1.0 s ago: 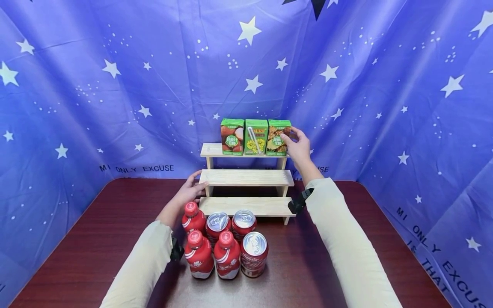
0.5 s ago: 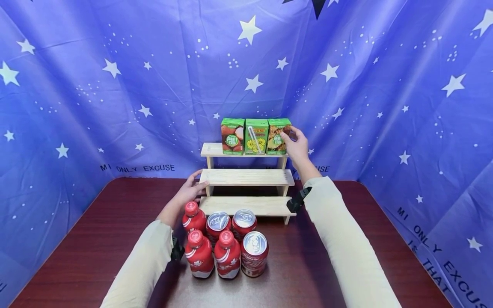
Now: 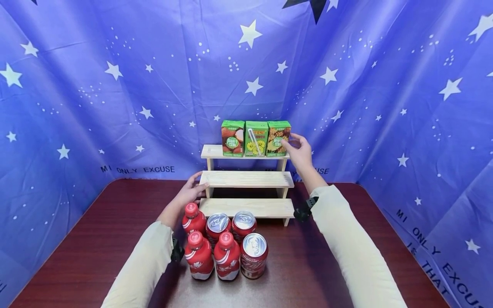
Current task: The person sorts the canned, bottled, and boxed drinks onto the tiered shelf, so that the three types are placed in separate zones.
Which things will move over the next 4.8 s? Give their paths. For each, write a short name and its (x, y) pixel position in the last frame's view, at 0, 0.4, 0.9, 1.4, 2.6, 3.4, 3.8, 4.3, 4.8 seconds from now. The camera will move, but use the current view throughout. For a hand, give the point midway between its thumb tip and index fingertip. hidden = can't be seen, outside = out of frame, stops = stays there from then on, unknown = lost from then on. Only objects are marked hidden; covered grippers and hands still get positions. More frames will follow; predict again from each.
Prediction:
red cola can: (253, 256) (253, 256) (253, 256) (253, 256) (253, 256) (254, 255) (254, 256) (256, 258) (272, 247)
right hand: (291, 136) (295, 142) (294, 154) (287, 175) (267, 239) (258, 250) (257, 251) (261, 251) (277, 241)

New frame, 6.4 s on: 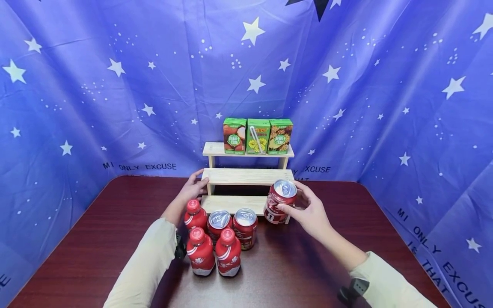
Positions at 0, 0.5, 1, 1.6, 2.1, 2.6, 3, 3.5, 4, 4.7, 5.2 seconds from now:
red cola can: (280, 202) (274, 190) (267, 186) (254, 177) (240, 171) (235, 166) (233, 164) stops
right hand: (289, 195) (281, 183) (273, 178) (257, 167) (244, 161) (238, 156) (236, 154) (238, 153) (243, 157) (251, 174) (253, 199)

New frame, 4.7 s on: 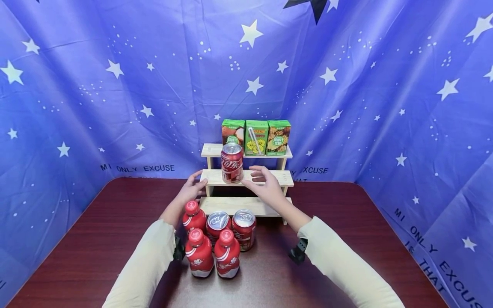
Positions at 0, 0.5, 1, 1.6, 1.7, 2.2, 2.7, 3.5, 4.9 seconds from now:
red cola can: (244, 230) (244, 230) (244, 230) (244, 230) (244, 230) (246, 230) (250, 230) (264, 202) (263, 170)
right hand: (249, 175) (251, 200) (253, 218) (248, 227) (247, 227) (249, 227) (255, 226) (269, 197) (267, 163)

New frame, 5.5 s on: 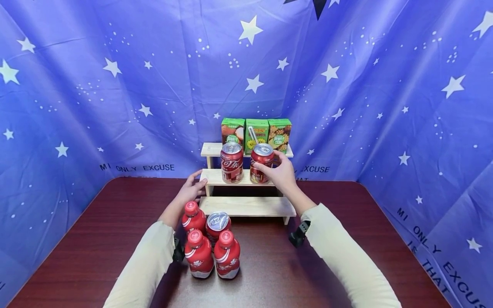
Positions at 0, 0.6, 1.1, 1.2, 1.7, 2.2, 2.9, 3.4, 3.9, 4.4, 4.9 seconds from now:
right hand: (267, 156) (265, 156) (264, 155) (264, 155) (265, 156) (270, 160) (270, 179) (254, 203) (239, 220) (228, 223) (223, 224)

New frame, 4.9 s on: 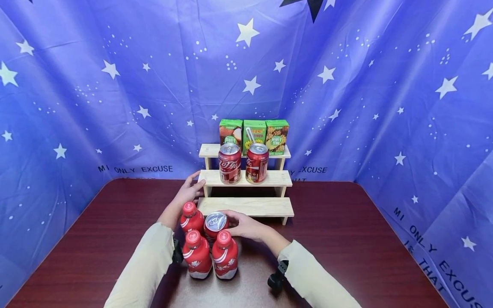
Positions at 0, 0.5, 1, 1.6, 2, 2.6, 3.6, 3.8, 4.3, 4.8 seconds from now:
red cola can: (216, 227) (217, 227) (222, 226) (236, 226) (247, 228) (261, 223) (283, 191) (287, 181) (287, 168) (284, 164)
right hand: (221, 224) (220, 223) (225, 221) (238, 220) (250, 219) (266, 214) (290, 182) (294, 172) (295, 157) (291, 153)

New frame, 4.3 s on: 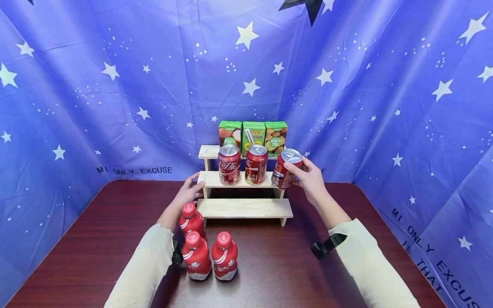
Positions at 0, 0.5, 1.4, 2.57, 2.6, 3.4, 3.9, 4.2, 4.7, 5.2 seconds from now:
red cola can: (287, 169) (283, 165) (278, 164) stops
right hand: (294, 158) (290, 154) (283, 153) (290, 163) (290, 163) (287, 181) (270, 201) (263, 213) (243, 242) (231, 257)

